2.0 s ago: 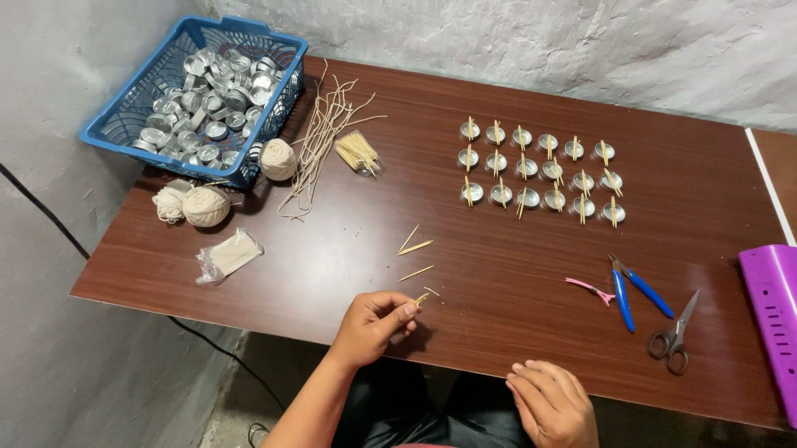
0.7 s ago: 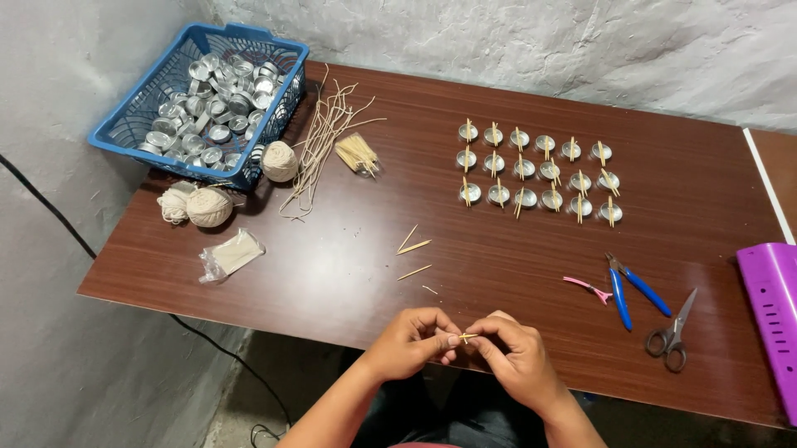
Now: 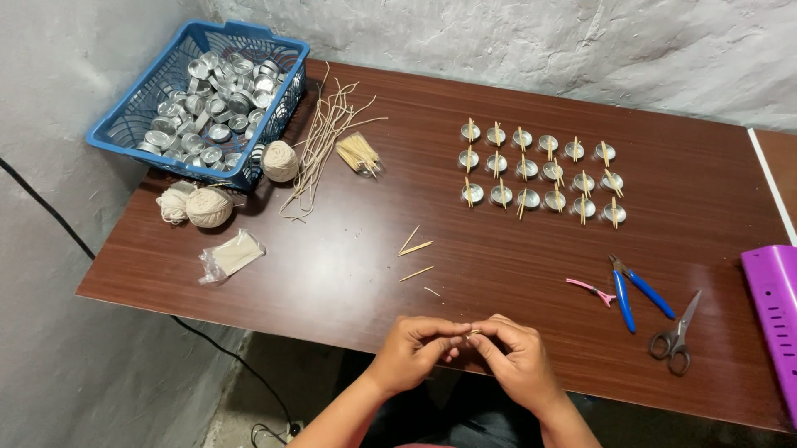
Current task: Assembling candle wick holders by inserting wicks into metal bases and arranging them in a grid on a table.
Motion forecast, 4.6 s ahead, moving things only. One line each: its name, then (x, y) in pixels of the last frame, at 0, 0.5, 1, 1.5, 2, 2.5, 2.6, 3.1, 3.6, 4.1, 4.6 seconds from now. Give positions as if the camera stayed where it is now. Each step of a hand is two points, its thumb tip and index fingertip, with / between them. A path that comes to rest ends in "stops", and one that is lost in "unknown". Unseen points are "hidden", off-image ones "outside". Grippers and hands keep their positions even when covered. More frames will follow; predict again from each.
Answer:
toothpick pair with wick: (470, 332) (465, 332) (477, 335) (465, 333) (456, 321) (457, 325) (458, 326) (466, 331) (469, 331) (460, 329) (467, 334)
left hand: (457, 338)/(470, 330) (450, 340)/(471, 331) (452, 346)/(473, 338) (448, 337)/(462, 333) (447, 325)/(456, 319) (449, 327)/(461, 321) (450, 329)/(463, 324) (454, 334)/(464, 333) (448, 339)/(468, 332) (447, 332)/(463, 328) (450, 340)/(467, 334)
right hand: (471, 337)/(464, 333) (483, 345)/(471, 326) (482, 337)/(482, 334) (468, 329)/(467, 335) (462, 326)/(464, 326) (472, 327)/(464, 321) (472, 326)/(466, 324) (471, 329)/(465, 322) (471, 327)/(471, 326) (468, 330)/(466, 327) (472, 335)/(469, 337)

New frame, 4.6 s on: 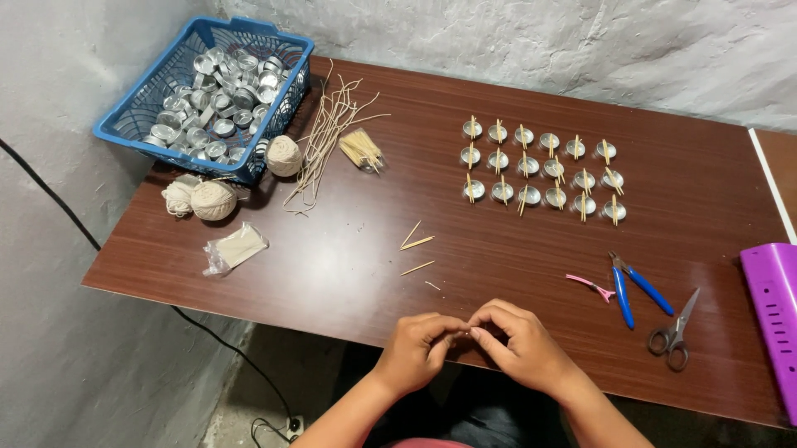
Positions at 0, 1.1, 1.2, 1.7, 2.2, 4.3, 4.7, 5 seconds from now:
toothpick pair with wick: (468, 329) (462, 322) (462, 324) (465, 321) (476, 318) (550, 306) (547, 322) (545, 310)
metal tealight cup: hidden hidden hidden hidden hidden hidden (208, 58) (476, 241)
left hand: (451, 335)/(469, 329) (453, 322)/(460, 320) (454, 324)/(459, 320) (459, 323)/(460, 332) (469, 327)/(469, 333) (202, 77)/(178, 74) (213, 57)/(212, 66) (473, 254)/(475, 245)
right hand: (473, 330)/(470, 332) (470, 327)/(466, 318) (470, 325)/(466, 321) (474, 318)/(471, 315) (478, 325)/(476, 298) (546, 314)/(543, 313) (541, 332)/(538, 336) (537, 320)/(535, 324)

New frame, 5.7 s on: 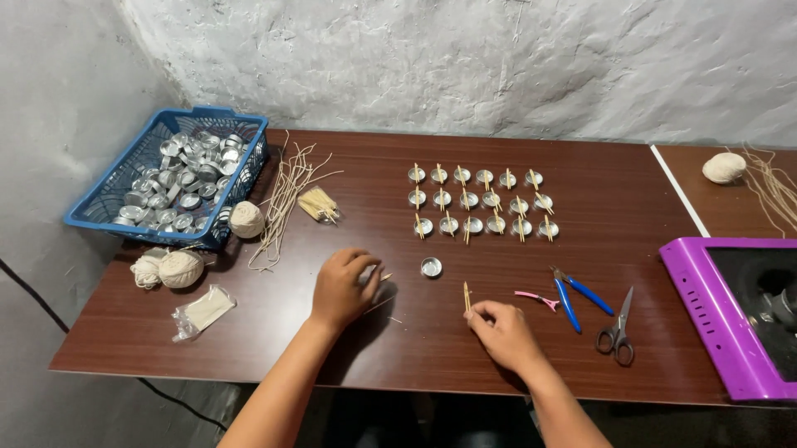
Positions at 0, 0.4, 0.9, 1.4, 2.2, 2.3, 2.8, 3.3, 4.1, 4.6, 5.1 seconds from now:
toothpick pair with wick: (467, 299) (434, 270) stops
short wick piece: (396, 320) (396, 320) (396, 320) (396, 320) (396, 320) (391, 320) (395, 319) (453, 314) (448, 317) (445, 320) (442, 321)
wooden toothpick: (367, 275) (367, 275) (367, 275) (367, 275) (369, 279) (369, 284) (363, 277) (370, 299) (384, 309) (389, 315) (386, 318)
wooden toothpick: (380, 302) (380, 302) (380, 302) (380, 302) (380, 302) (380, 302) (380, 302) (375, 302) (385, 309) (391, 315) (382, 324)
left hand: (380, 267)/(377, 266) (360, 277)/(358, 276) (358, 282)/(358, 280) (362, 290)/(357, 277) (369, 287)/(363, 283) (369, 287)/(363, 288) (357, 281)/(356, 286) (369, 305)/(370, 306) (374, 314)/(378, 316) (370, 322)/(375, 324) (367, 330)/(373, 323)
right hand: (468, 315)/(465, 323) (437, 284)/(438, 290) (436, 282)/(442, 294) (430, 290)/(439, 294) (408, 330)/(406, 321) (398, 329)/(399, 320) (402, 323)/(407, 325) (459, 319)/(457, 321) (455, 323)/(452, 327) stops

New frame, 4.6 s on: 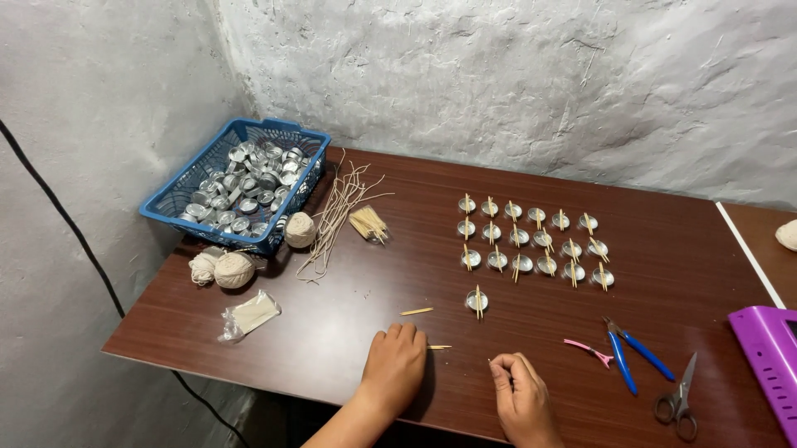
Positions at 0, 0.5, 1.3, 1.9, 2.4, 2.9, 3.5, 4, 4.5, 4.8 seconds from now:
short wick piece: (491, 361) (488, 361) (485, 362) (491, 362) (490, 365) (494, 361) (443, 361) (442, 361) (446, 364) (445, 367)
wooden toothpick: (435, 347) (434, 351) (429, 418) (442, 351) (440, 355) (438, 359) (446, 361) stops
wooden toothpick: (435, 347) (428, 356) (429, 418) (442, 351) (440, 356) (439, 361) (446, 361) stops
left hand: (411, 350)/(415, 353) (409, 359)/(416, 353) (416, 428)/(423, 418) (436, 357)/(441, 354) (438, 357)/(443, 350) (437, 365)/(442, 355) (437, 372)/(447, 360) (438, 371)/(445, 352) (441, 368)/(451, 356) (442, 371)/(447, 369)
right hand: (496, 367)/(493, 370) (495, 366)/(493, 371) (492, 368)/(489, 371) (498, 369)/(493, 369) (497, 370)/(493, 373) (499, 370)/(497, 367) (448, 367)/(456, 367) (444, 371)/(444, 360) stops

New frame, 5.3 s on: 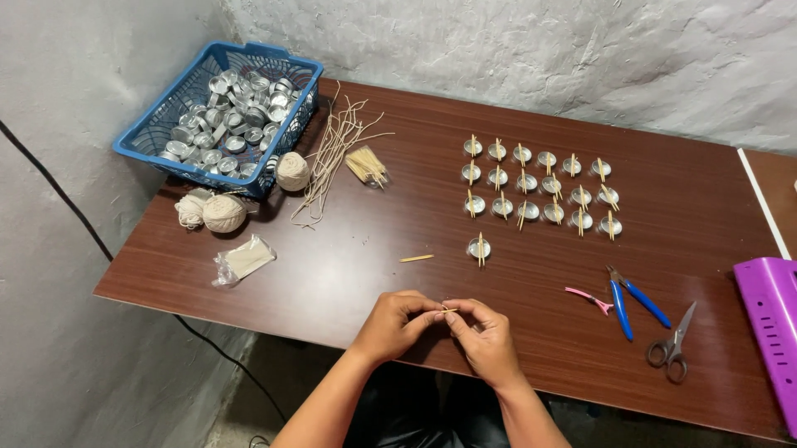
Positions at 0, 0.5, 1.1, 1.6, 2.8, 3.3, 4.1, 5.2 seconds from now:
right hand: (448, 315)/(443, 308) (522, 299)/(522, 284) (501, 334)/(490, 312) (509, 387)/(511, 375) (453, 311)/(446, 313) (450, 316)/(444, 309) (448, 316)/(442, 319) (454, 315)/(448, 310)

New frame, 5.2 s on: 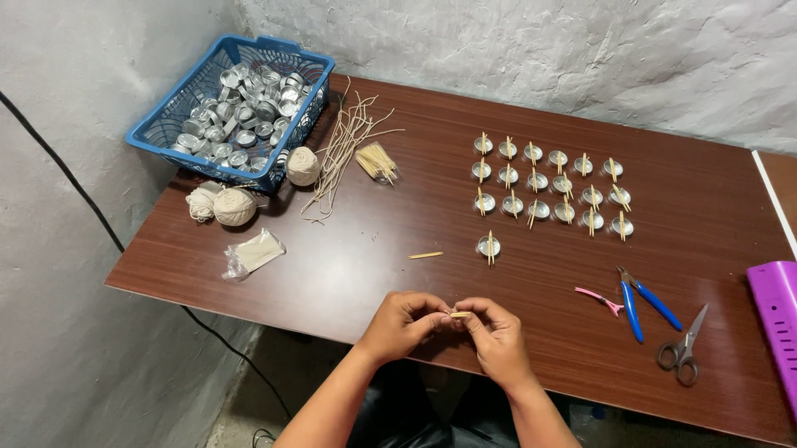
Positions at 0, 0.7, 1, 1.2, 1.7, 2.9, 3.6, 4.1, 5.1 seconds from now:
right hand: (463, 313)/(457, 308) (457, 315)/(452, 309) (456, 316)/(452, 308) (456, 316)/(459, 292) (459, 316)/(461, 302) (458, 322)/(462, 329) (463, 331)/(456, 316) (457, 330)/(451, 318) (456, 321)/(451, 319)

